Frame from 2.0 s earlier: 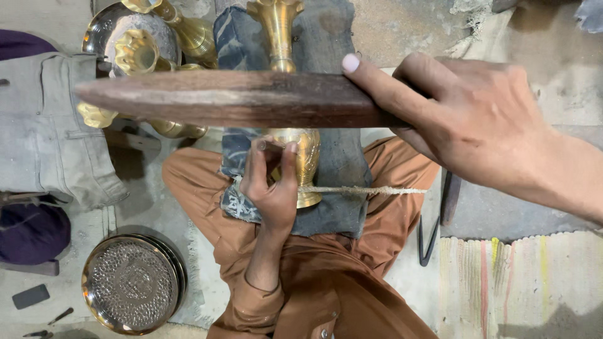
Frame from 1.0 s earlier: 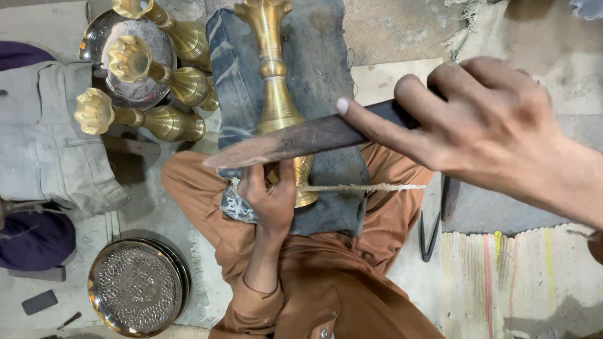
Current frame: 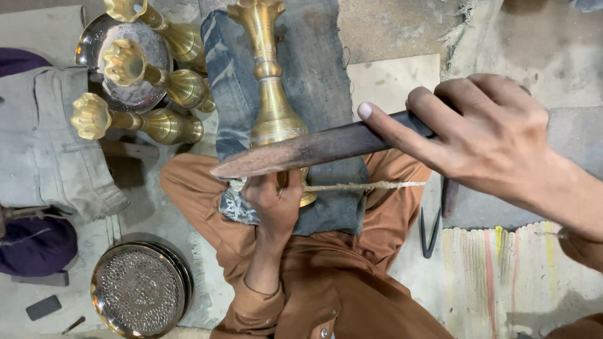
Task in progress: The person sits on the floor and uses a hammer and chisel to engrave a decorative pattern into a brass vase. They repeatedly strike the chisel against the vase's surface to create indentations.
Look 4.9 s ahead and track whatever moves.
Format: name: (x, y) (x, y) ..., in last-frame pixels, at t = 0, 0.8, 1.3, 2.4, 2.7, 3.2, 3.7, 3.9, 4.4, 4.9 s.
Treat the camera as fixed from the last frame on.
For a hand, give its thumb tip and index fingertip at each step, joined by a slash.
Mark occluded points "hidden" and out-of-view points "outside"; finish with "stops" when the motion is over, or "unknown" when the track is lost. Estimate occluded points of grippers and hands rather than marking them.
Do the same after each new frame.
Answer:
dark wooden mallet stick: (353, 138) (363, 141) (381, 112) (304, 89) (330, 102) (324, 102) (291, 118) (303, 118) (268, 113) (319, 131)
small metal chisel: (269, 167) (262, 171) (244, 136) (250, 140) (251, 145) (250, 145) (252, 157) (251, 159) (254, 154) (259, 172)
left hand: (292, 159)/(282, 152) (277, 155)/(259, 145) (267, 139)/(250, 117) (267, 142)/(250, 127) (271, 143)/(252, 130) (268, 145)/(249, 132) (270, 148)/(251, 143) (270, 150)/(250, 139) (272, 152)/(254, 144) (276, 156)/(257, 149)
right hand: (418, 117)/(365, 109) (442, 130)/(393, 105) (447, 126)/(414, 80) (383, 96)/(336, 52) (372, 100)/(329, 54) (390, 99)/(326, 64) (380, 103)/(314, 77) (372, 105)/(300, 73) (385, 120)/(323, 81) (383, 118)/(312, 90)

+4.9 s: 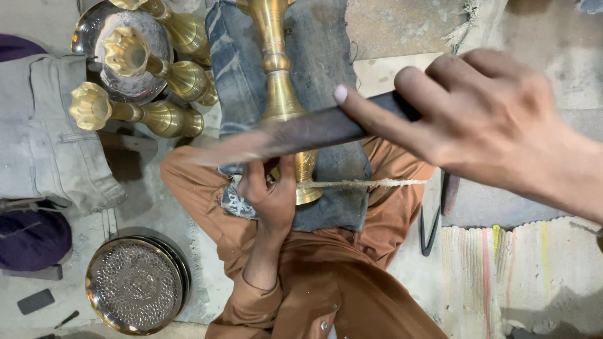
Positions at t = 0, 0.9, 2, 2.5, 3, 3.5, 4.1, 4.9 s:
dark wooden mallet stick: (344, 122) (329, 123) (412, 145) (465, 146) (371, 145) (383, 157) (427, 145) (410, 105)
small metal chisel: (271, 166) (288, 161) (224, 138) (276, 149) (286, 161) (307, 144) (332, 123) (339, 125)
left hand: (289, 149)/(270, 142) (303, 153)/(293, 153) (241, 144)/(228, 119) (296, 151)/(284, 141) (301, 159)/(288, 152) (289, 152)/(282, 142) (336, 141)/(337, 105) (340, 144)/(350, 113)
right hand: (409, 110)/(341, 79) (408, 124)/(364, 71) (387, 193)/(399, 188) (419, 219)/(444, 190) (442, 160)/(438, 137) (453, 173)/(429, 139) (397, 185)/(411, 169) (401, 153)/(429, 109)

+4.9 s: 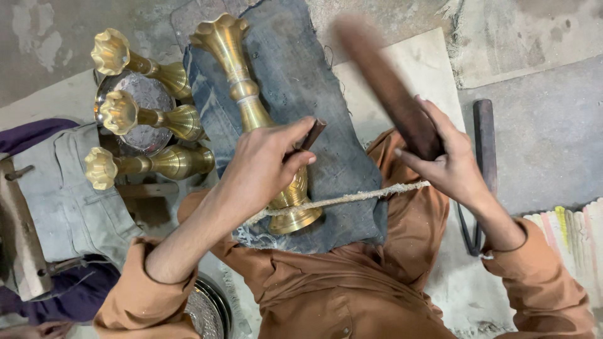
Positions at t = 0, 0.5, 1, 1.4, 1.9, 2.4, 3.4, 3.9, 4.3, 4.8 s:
dark wooden mallet stick: (394, 96) (382, 132) (414, 114) (423, 122) (380, 158) (400, 146) (376, 168) (399, 122) (374, 136) (434, 101)
small metal chisel: (309, 139) (317, 144) (320, 148) (323, 151) (325, 154) (325, 160) (320, 171) (296, 168) (284, 174) (283, 179)
left hand: (314, 160)/(318, 123) (317, 164)/(325, 134) (321, 170)/(332, 136) (323, 171)/(335, 132) (322, 176)/(338, 143) (320, 183)/(338, 157) (312, 190)/(333, 171) (300, 187)/(310, 156) (290, 191)/(295, 158) (288, 196)/(293, 164)
right hand: (398, 153)/(417, 96) (390, 178)/(398, 125) (393, 173)/(431, 118) (390, 176)/(417, 132) (387, 186)/(401, 141) (383, 184)/(434, 136) (392, 186)/(412, 148) (401, 165)/(438, 115) (401, 168)/(417, 114) (389, 173)/(419, 137)

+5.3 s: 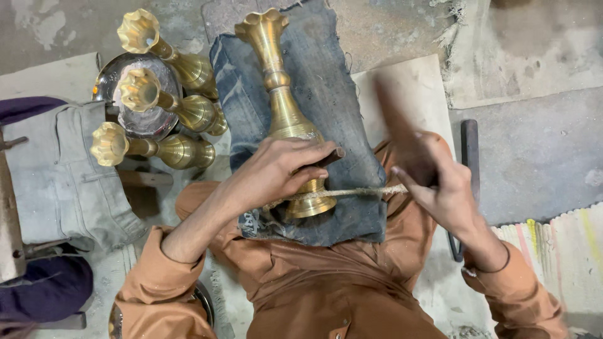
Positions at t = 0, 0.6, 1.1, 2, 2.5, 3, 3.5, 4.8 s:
dark wooden mallet stick: (405, 137) (404, 146) (422, 138) (431, 146) (380, 124) (351, 124) (341, 120) (266, 62)
small metal chisel: (323, 159) (320, 166) (318, 166) (185, 203) (169, 150) (225, 93) (223, 96) (227, 148)
engraved brass vase: (286, 115) (286, 115) (286, 115) (286, 115) (286, 115) (280, 110) (274, 107) (247, 110)
left hand: (326, 175)/(336, 149) (323, 181)/(335, 155) (320, 183)/(330, 156) (198, 186)/(188, 182) (184, 143)/(177, 135) (234, 92)/(230, 82) (225, 88)/(225, 85) (241, 150)/(228, 133)
right hand: (399, 172)/(421, 134) (402, 170)/(438, 132) (402, 176)/(422, 148) (391, 172)/(404, 163) (353, 185)/(353, 162) (336, 186)/(336, 160) (332, 184)/(327, 156) (314, 34)/(250, 9)

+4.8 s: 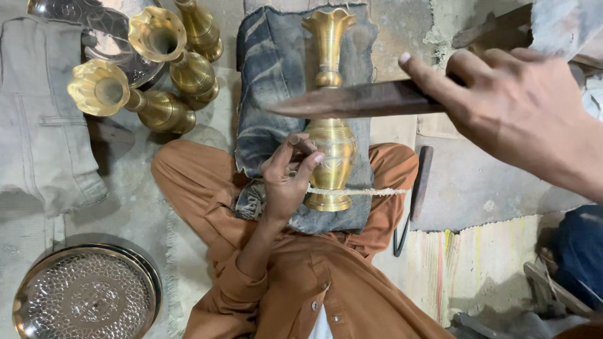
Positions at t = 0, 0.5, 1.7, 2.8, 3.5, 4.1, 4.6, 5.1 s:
dark wooden mallet stick: (396, 98) (335, 100) (302, 75) (317, 129) (374, 142) (385, 137) (405, 135) (362, 123)
small metal chisel: (305, 148) (303, 148) (300, 156) (303, 168) (306, 187) (308, 193) (329, 174) (331, 173)
left hand: (319, 154)/(310, 135) (318, 153)/(311, 142) (317, 159)/(305, 147) (322, 167)/(314, 165) (325, 171)/(314, 172) (329, 175)/(319, 172) (342, 174)/(331, 169) (344, 177)/(334, 168)
right hand: (449, 95)/(408, 56) (390, 91)/(348, 54) (398, 89)/(363, 55) (383, 126)/(336, 82) (401, 128)/(335, 115) (415, 121)/(345, 115) (461, 140)/(443, 94) (432, 149)/(422, 107)

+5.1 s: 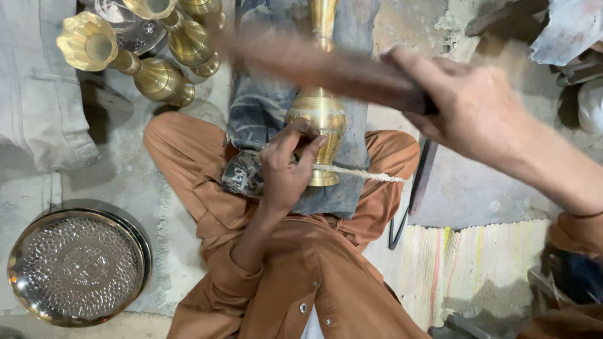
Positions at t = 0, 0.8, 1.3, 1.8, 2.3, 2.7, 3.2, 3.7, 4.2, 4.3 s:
dark wooden mallet stick: (334, 73) (342, 73) (370, 124) (412, 138) (410, 100) (394, 103) (370, 6) (293, 26) (298, 36) (346, 63)
small metal chisel: (307, 135) (314, 145) (317, 154) (289, 144) (257, 132) (291, 111) (293, 111) (290, 115) (288, 118) (289, 121)
left hand: (321, 140)/(310, 130) (328, 146)/(317, 139) (334, 149)/(323, 141) (334, 156)/(327, 148) (281, 133)/(257, 111) (307, 120)/(295, 91) (307, 119)/(297, 98) (307, 120)/(299, 108) (306, 122)/(297, 110) (308, 124)/(298, 116)
right hand: (410, 108)/(396, 53) (404, 116)/(405, 64) (434, 125)/(408, 93) (455, 127)/(418, 98) (470, 123)/(458, 81) (444, 125)/(432, 91) (417, 62)/(416, 8) (398, 66)/outside (408, 58)/(369, 18) (404, 48)/(365, 15)

